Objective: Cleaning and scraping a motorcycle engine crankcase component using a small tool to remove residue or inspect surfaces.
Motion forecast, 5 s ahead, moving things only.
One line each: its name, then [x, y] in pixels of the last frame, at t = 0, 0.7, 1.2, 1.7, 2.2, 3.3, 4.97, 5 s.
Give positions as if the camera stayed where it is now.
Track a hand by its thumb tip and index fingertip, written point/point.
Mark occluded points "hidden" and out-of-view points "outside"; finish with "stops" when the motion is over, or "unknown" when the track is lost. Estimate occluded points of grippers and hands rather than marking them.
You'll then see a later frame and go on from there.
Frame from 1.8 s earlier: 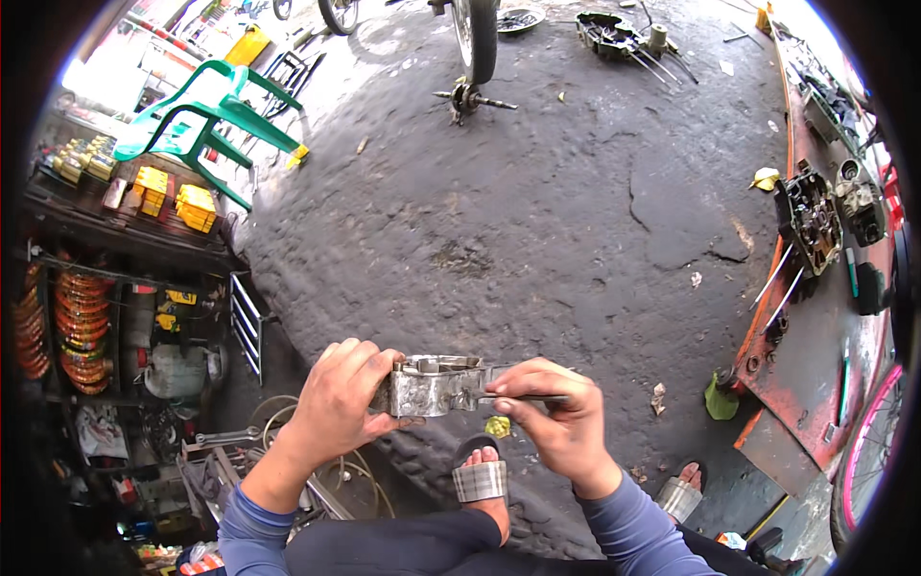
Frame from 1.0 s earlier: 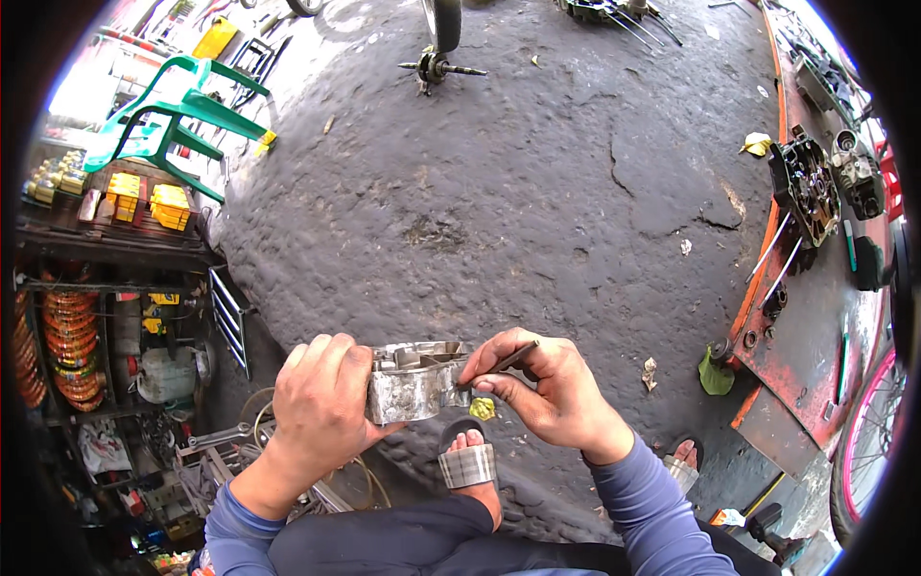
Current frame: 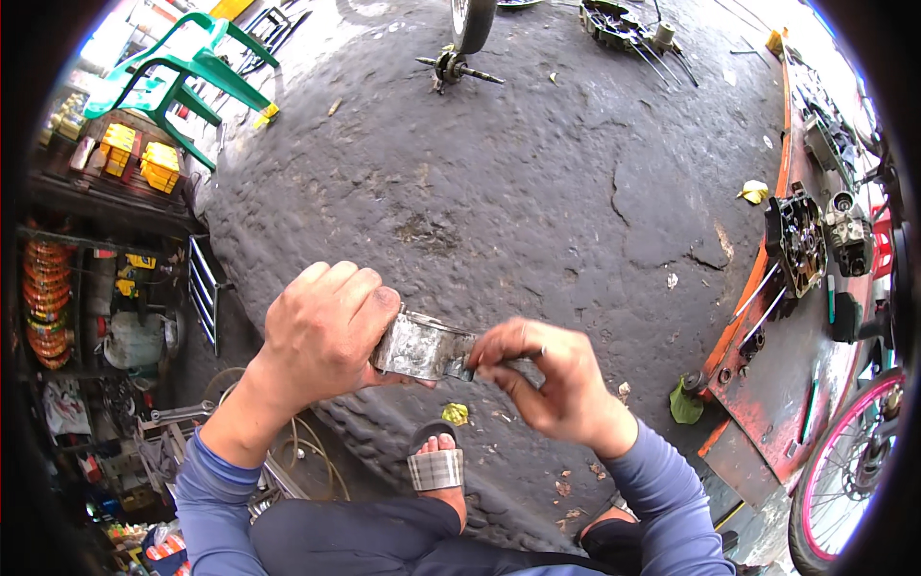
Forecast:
thin metal scraper tool: [509, 360] [500, 358] [496, 363] [494, 362] [512, 364] [495, 382] [510, 368] [507, 366]
left hand: [423, 367]/[380, 306] [415, 359]/[383, 307] [421, 370]/[375, 309] [429, 369]/[374, 307] [432, 368]/[374, 307] [435, 375]/[400, 323] [442, 378]/[414, 328] [441, 378]/[413, 328]
right hand: [490, 372]/[488, 360] [475, 375]/[475, 363] [467, 364]/[472, 352] [465, 367]/[473, 361] [471, 357]/[483, 351] [464, 374]/[472, 369] [473, 355]/[487, 352] [464, 357]/[478, 354]

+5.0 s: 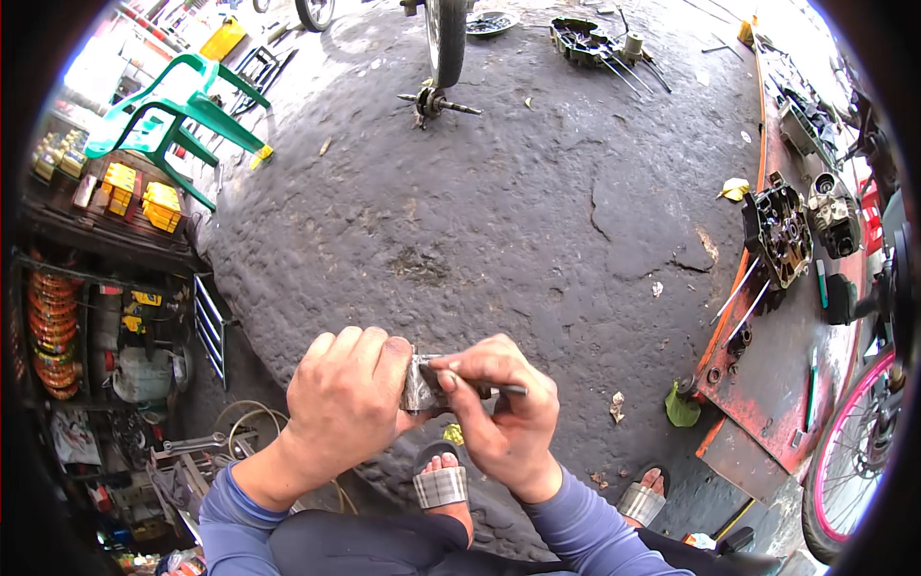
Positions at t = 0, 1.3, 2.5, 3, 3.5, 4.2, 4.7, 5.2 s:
silver crankcase half with long studs: [422, 383] [427, 378] [426, 377] [421, 378] [467, 339] [471, 362] [491, 359] [496, 357]
thin metal scraper tool: [481, 383] [499, 374] [495, 391] [490, 388] [559, 352] [516, 377] [489, 392] [499, 393]
left hand: [428, 398]/[399, 355] [433, 400]/[378, 358] [422, 400]/[376, 346] [419, 401]/[366, 347] [452, 377]/[413, 358] [459, 400]/[436, 351] [477, 392]/[461, 355] [479, 390]/[465, 352]
right hand: [443, 378]/[453, 375] [475, 367]/[479, 361] [472, 385]/[475, 378] [461, 390]/[468, 383] [566, 351]/[554, 344] [484, 383]/[485, 373] [478, 386]/[481, 381] [485, 383]/[487, 378]

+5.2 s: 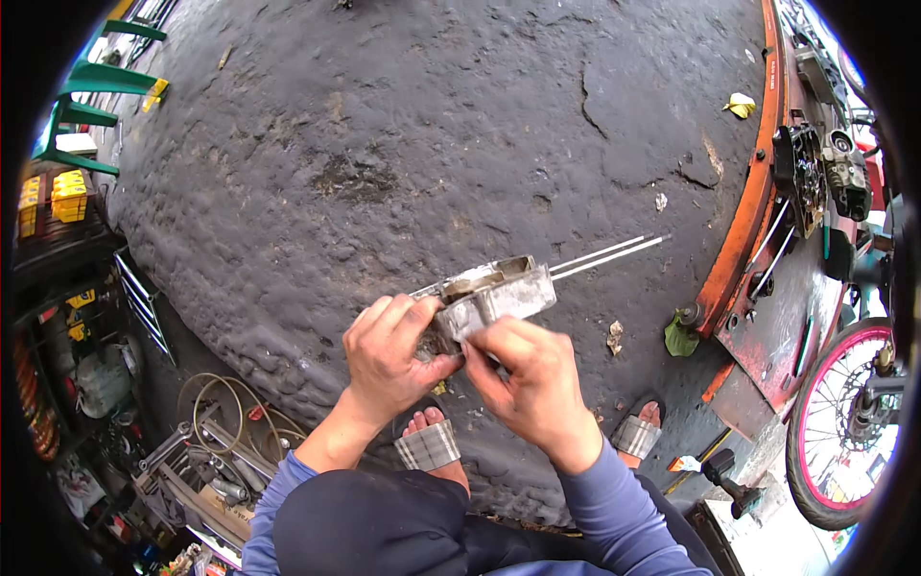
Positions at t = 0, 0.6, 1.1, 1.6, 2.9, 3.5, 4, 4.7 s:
thin metal scraper tool: [492, 360] [501, 366] [504, 364] [501, 361] [512, 354] [485, 351] [484, 345] [488, 360]
left hand: [460, 350]/[435, 301] [472, 354]/[444, 303] [484, 356]/[450, 300] [471, 345]/[445, 299] [481, 349]/[457, 293] [450, 357]/[432, 313] [449, 357]/[429, 313] [458, 361]/[435, 312]
right hand: [471, 347]/[474, 341] [481, 356]/[485, 347] [486, 347]/[487, 340] [483, 353]/[485, 345] [495, 340]/[500, 336] [463, 349]/[464, 339] [462, 344]/[471, 337] [474, 362]/[483, 353]

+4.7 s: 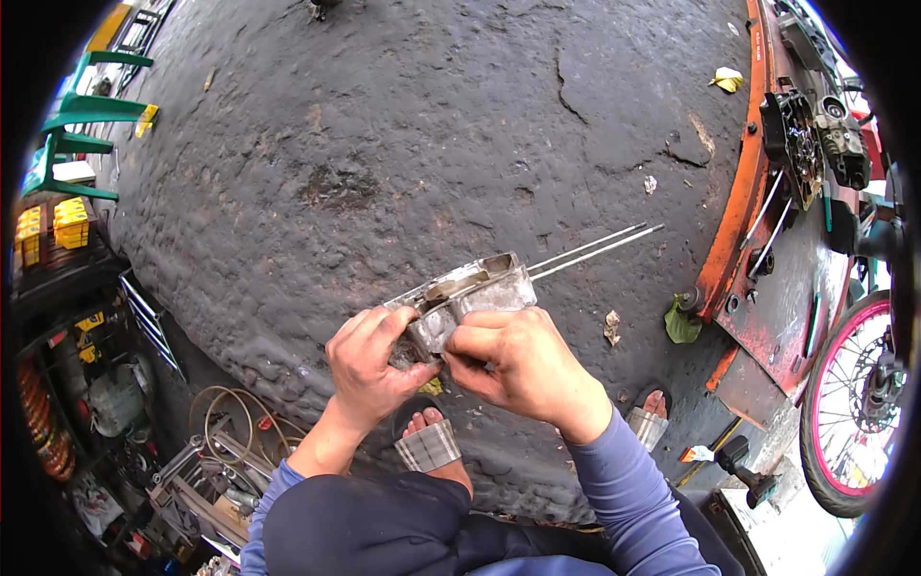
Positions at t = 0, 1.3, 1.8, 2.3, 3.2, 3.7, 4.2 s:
silver crankcase half with long studs: [463, 300] [493, 290] [494, 289] [494, 288] [487, 286] [456, 303] [468, 288]
thin metal scraper tool: [469, 360] hidden [536, 290] [546, 287] [549, 297] [551, 302] [555, 260]
left hand: [443, 363]/[416, 316] [498, 335]/[477, 276] [496, 337]/[479, 276] [496, 338]/[479, 279] [482, 335]/[465, 277] [436, 345]/[405, 307] [455, 329]/[421, 288]
right hand: [456, 363]/[463, 354] [527, 281]/[535, 285] [522, 287]/[525, 284] [528, 281]/[541, 283] [513, 294]/[510, 282] [540, 304]/[533, 293] [534, 254]/[525, 248]

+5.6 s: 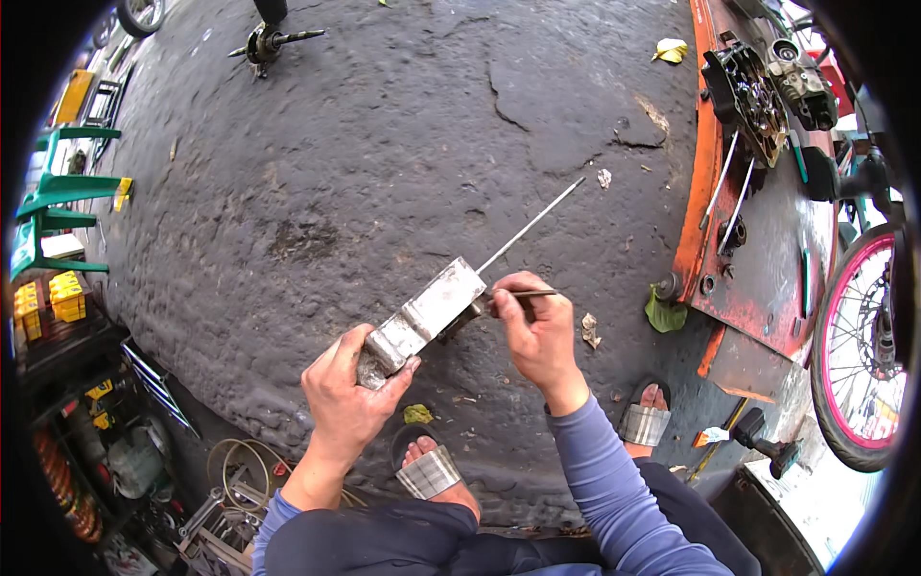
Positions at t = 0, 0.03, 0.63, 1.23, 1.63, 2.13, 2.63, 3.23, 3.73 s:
thin metal scraper tool: [524, 294] [530, 294] [472, 353] [470, 351] [468, 353] [464, 350] [456, 351] [498, 316] [507, 264]
left hand: [411, 362]/[376, 331] [412, 363]/[376, 331] [421, 362]/[383, 326] [427, 365]/[391, 325] [427, 366]/[390, 325] [423, 368]/[389, 326] [418, 372]/[386, 328] [440, 354]/[402, 312] [449, 348]/[415, 302]
right hand: [492, 299]/[492, 296] [496, 296]/[495, 293] [447, 346]/[447, 340] [441, 351]/[441, 343] [444, 349]/[443, 342] [438, 353]/[433, 343] [432, 361]/[426, 354] [482, 325]/[471, 314] [477, 301]/[480, 296]

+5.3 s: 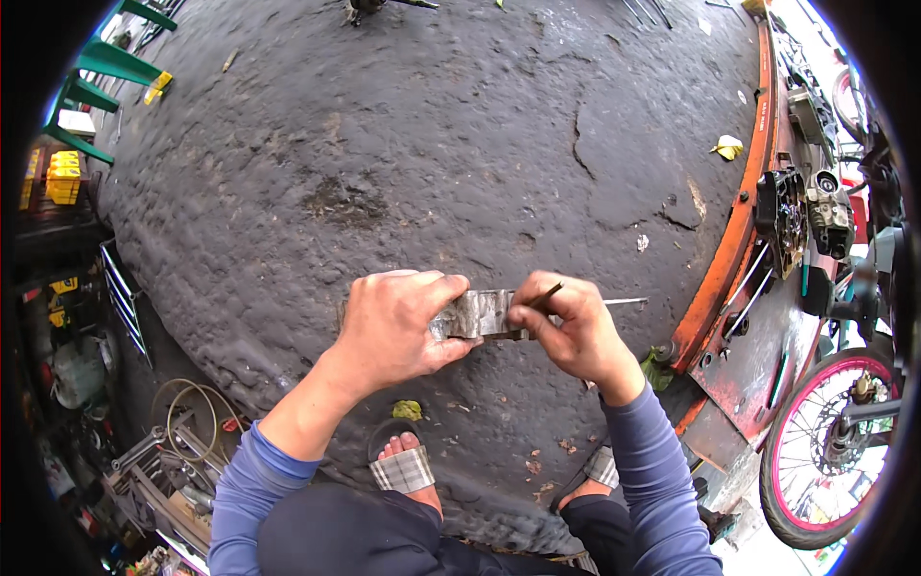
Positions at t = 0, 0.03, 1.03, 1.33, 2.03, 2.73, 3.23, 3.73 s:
silver crankcase half with long studs: [472, 314] [467, 312] [439, 304] [495, 286] [523, 313] [529, 312] [523, 306] [520, 306]
thin metal scraper tool: [538, 300] [536, 294] [529, 296] [636, 300] [582, 369] [585, 356] [575, 347] [571, 357]
left hand: [466, 342]/[458, 285] [467, 342]/[458, 286] [427, 322]/[389, 272] [491, 334]/[457, 288] [535, 365]/[511, 316] [551, 360]/[515, 318] [526, 367]/[503, 314] [526, 362]/[497, 311]
right hand: [508, 312]/[518, 309] [508, 307]/[518, 304] [520, 285]/[509, 291] [627, 289]/[613, 289] [552, 371]/[556, 357] [555, 359]/[555, 356] [553, 345]/[545, 356] [545, 358]/[540, 364]

